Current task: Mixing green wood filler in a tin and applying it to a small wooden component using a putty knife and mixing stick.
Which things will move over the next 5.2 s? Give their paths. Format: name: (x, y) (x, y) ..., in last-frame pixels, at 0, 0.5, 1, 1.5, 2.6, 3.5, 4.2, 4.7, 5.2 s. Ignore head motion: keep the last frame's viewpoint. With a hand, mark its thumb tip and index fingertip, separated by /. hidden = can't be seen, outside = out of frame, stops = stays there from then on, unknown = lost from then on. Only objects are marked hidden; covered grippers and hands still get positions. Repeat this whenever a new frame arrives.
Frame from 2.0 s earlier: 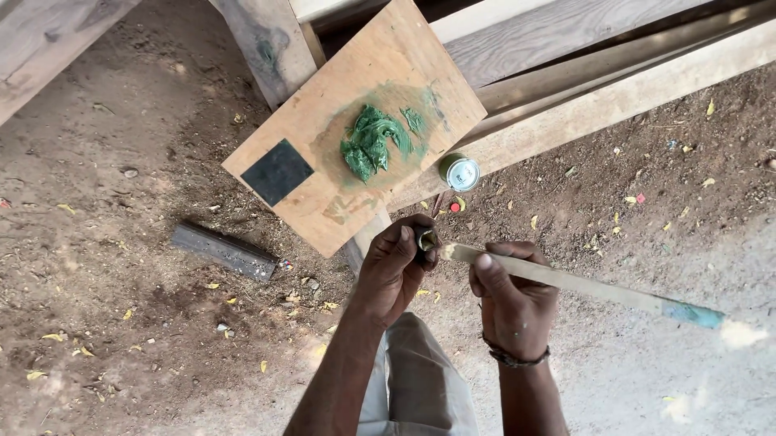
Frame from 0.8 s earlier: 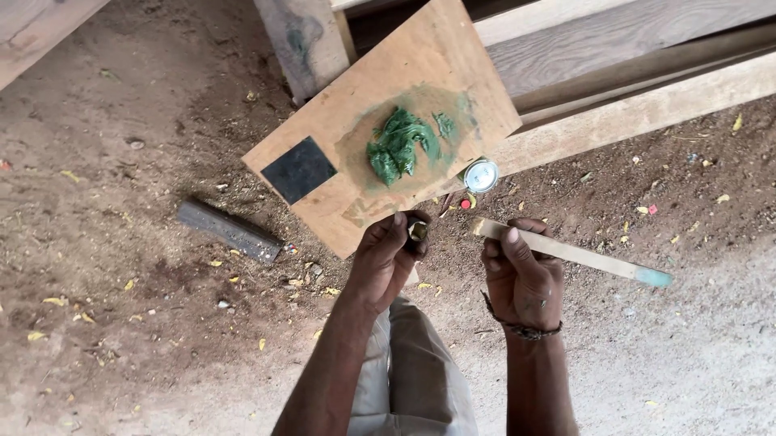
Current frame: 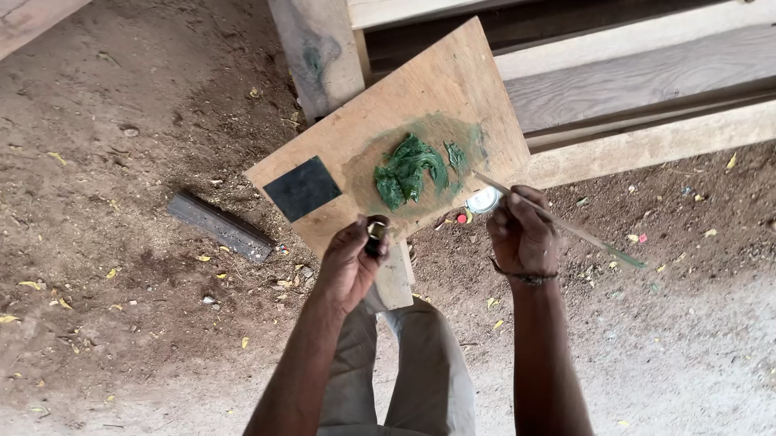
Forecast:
long wooden stick with green tip: (560, 222) (514, 145) (498, 147) (510, 142) (596, 172) (522, 233) (588, 82) stops
short wooden stick: hidden hidden hidden hidden hidden (454, 222) (423, 231) (463, 237) (493, 266)
small black jar: (376, 235) (346, 223) (345, 222) (346, 224) (362, 210) (481, 252) (434, 261) (435, 275) (427, 255)
left hand: (360, 222)/(383, 223) (329, 215)/(350, 215) (327, 213)/(347, 212) (329, 213)/(349, 212) (347, 203)/(365, 201) (467, 229)/(480, 239) (424, 234)/(436, 241) (435, 242)/(450, 259) (407, 239)/(430, 238)
right hand: (521, 196)/(518, 193) (490, 134)/(489, 141) (480, 133)/(477, 139) (491, 129)/(487, 140) (550, 149)/(545, 149) (523, 224)/(511, 225) (538, 138)/(539, 131) (495, 247)/(495, 245) (527, 279)/(534, 260)

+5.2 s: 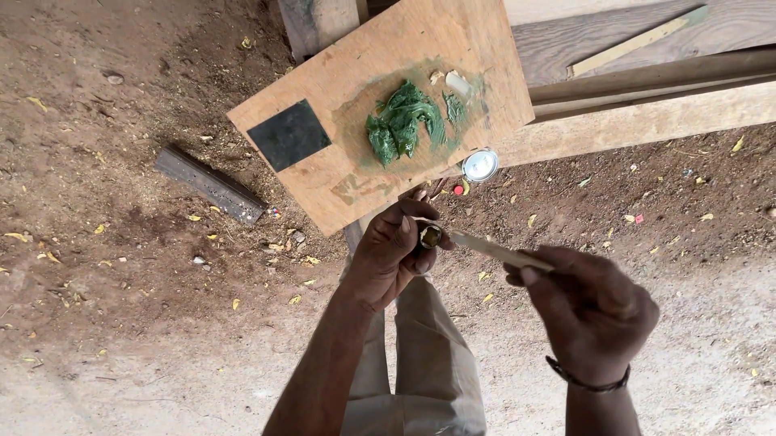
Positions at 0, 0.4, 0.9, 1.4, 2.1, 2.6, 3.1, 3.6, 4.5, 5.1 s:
short wooden stick: (500, 253) (482, 258) (478, 256) (469, 253) (468, 254) (459, 243) (471, 252) (471, 260) (484, 247) (479, 250)
left hand: (407, 219)/(431, 219) (413, 225)/(436, 230) (411, 225)/(432, 226) (405, 227)/(432, 232) (412, 218)/(437, 223) (421, 222)/(445, 226) (418, 221)/(437, 227) (427, 214)/(439, 239) (415, 206)/(441, 227) (423, 206)/(441, 229)
right hand: (536, 269)/(546, 249) (504, 279)/(517, 263) (490, 273)/(500, 260) (463, 258)/(470, 245) (473, 259)/(479, 248) (463, 249)/(467, 240) (464, 249)/(463, 242) (479, 266)/(478, 260) (492, 259)/(500, 248) (480, 262)/(487, 258)

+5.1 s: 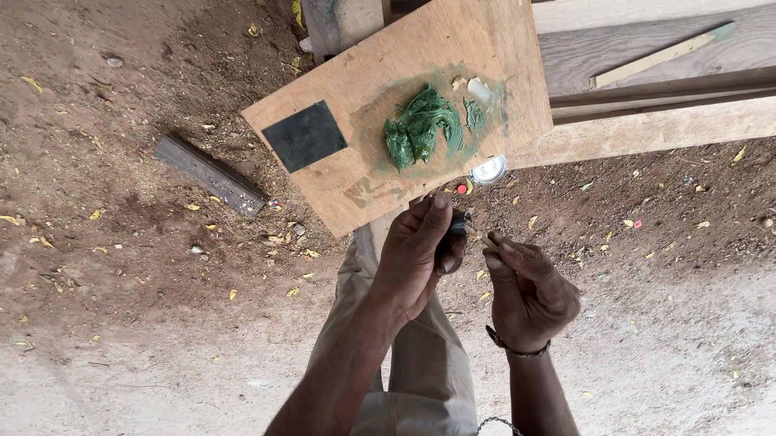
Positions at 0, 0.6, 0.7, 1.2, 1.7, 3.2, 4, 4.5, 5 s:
short wooden stick: (492, 245) (497, 240) (497, 243) (516, 239) (497, 246) (487, 230) (459, 247) (506, 218) (489, 107)
small black jar: (457, 225) (458, 219) (461, 219) (462, 216) (467, 216) (467, 221) (447, 207) (400, 215) (383, 211)
left hand: (440, 198)/(455, 223) (443, 208)/(444, 224) (447, 211)/(445, 223) (449, 211)/(446, 224) (456, 211)/(449, 224) (451, 214)/(456, 218) (437, 206)/(438, 208) (384, 201)/(404, 202) (367, 196)/(387, 196)
right hand: (493, 256)/(501, 253) (507, 255)/(511, 247) (503, 256)/(508, 250) (521, 256)/(528, 248) (502, 262)/(508, 256) (501, 259)/(508, 247) (497, 266)/(497, 252) (521, 233)/(525, 210) (499, 124)/(500, 110)

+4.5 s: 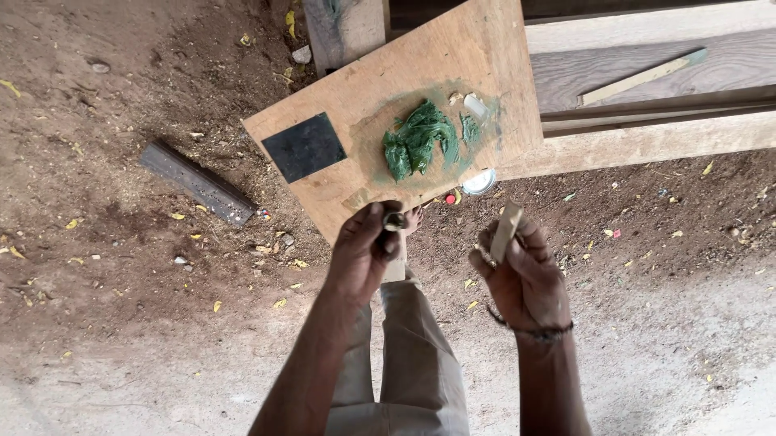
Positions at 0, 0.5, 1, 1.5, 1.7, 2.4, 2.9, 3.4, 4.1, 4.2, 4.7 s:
short wooden stick: (506, 233) (484, 129) (480, 125) (483, 147) (482, 178) (482, 157) (483, 195) (537, 63) stops
small black jar: (392, 224) (373, 218) (366, 211) (361, 214) (362, 219) (373, 218) (402, 210) (438, 216) (499, 207) (497, 209) (487, 211)
small dark round cap: hidden hidden hidden hidden hidden hidden (402, 225) (447, 238) (520, 223) (540, 217) (511, 215)
left hand: (376, 210)/(395, 211) (358, 204)/(377, 205) (353, 200)/(373, 202) (351, 199)/(372, 202) (354, 202)/(374, 204) (365, 201)/(387, 204) (384, 194)/(407, 199) (410, 202)/(426, 212) (466, 187)/(490, 201) (464, 188)/(487, 202) (468, 195)/(482, 207)
right hand: (509, 243)/(513, 221) (486, 137)/(488, 124) (484, 145)/(482, 132) (488, 166)/(488, 155) (488, 177)/(487, 171) (496, 168)/(497, 162) (485, 200)/(486, 193) (543, 106)/(545, 98) (493, 219)/(509, 206) (509, 215)/(523, 201) (498, 229)/(507, 212)

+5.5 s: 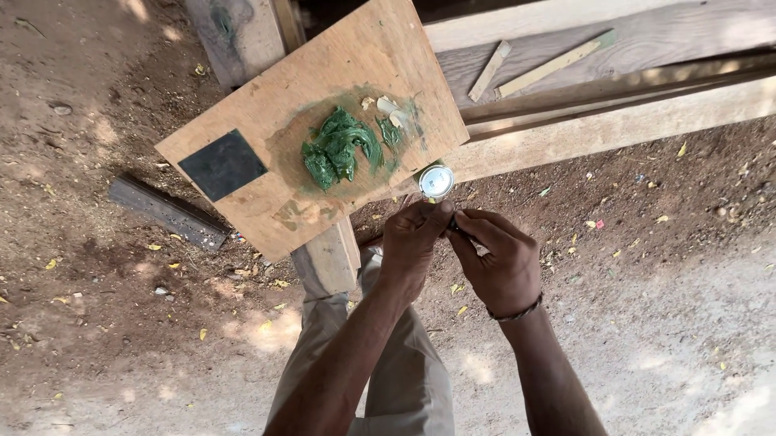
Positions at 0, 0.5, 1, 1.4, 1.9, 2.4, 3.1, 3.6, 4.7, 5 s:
small black jar: (449, 222) (549, 66) (550, 40) stops
small dark round cap: (455, 222) (542, 64) (554, 39) stops
dark rectangular putty scraper: (222, 165) (222, 165) (222, 165) (213, 192) (220, 219) (423, 196) (414, 73) (408, 90) (400, 132) (349, 160)
lump of green filler putty: (339, 147) (339, 147) (339, 147) (339, 147) (339, 147) (339, 147) (339, 147) (353, 89) (353, 105) (344, 109)
left hand: (447, 208)/(451, 218) (327, 252)/(323, 235) (241, 206)/(202, 197) (244, 209)/(225, 200) (288, 237)/(281, 242) (271, 212)/(232, 207) (314, 156)/(252, 68) (314, 142)/(270, 70) (314, 150)/(271, 78) (318, 159)/(270, 80)
right hand: (453, 228)/(458, 214) (547, 64)/(553, 55) (463, 186)/(466, 177) (303, 264)/(306, 251) (281, 248)/(298, 203) (444, 192)/(453, 189) (434, 86)/(421, 69) (433, 100)/(415, 93) (414, 150)/(422, 134) (383, 163)/(378, 146)

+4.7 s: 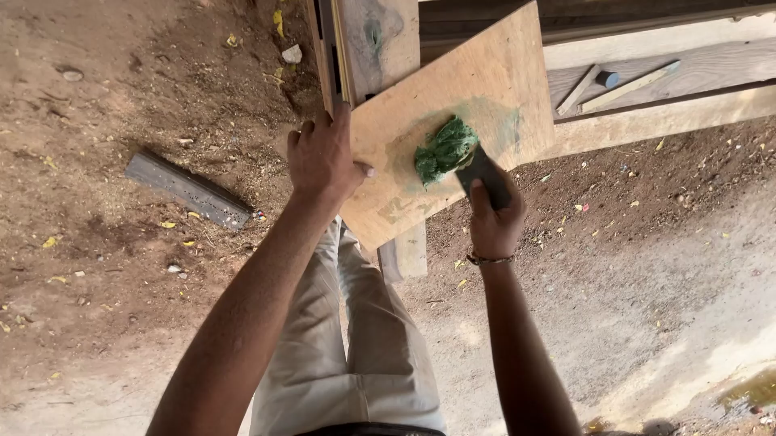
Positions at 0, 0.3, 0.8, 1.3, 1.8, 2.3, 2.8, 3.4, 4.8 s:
dark rectangular putty scraper: (483, 176) (436, 199) (448, 181) (450, 180) (481, 162) (439, 160) (464, 130) (473, 134) (430, 175)
right hand: (476, 183)/(483, 167) (445, 193)/(444, 178) (447, 183)/(434, 171) (444, 183)/(444, 178) (475, 162)/(480, 153) (451, 163)/(437, 156) (458, 144)/(446, 140) (476, 137)/(453, 131) (444, 170)/(427, 162)

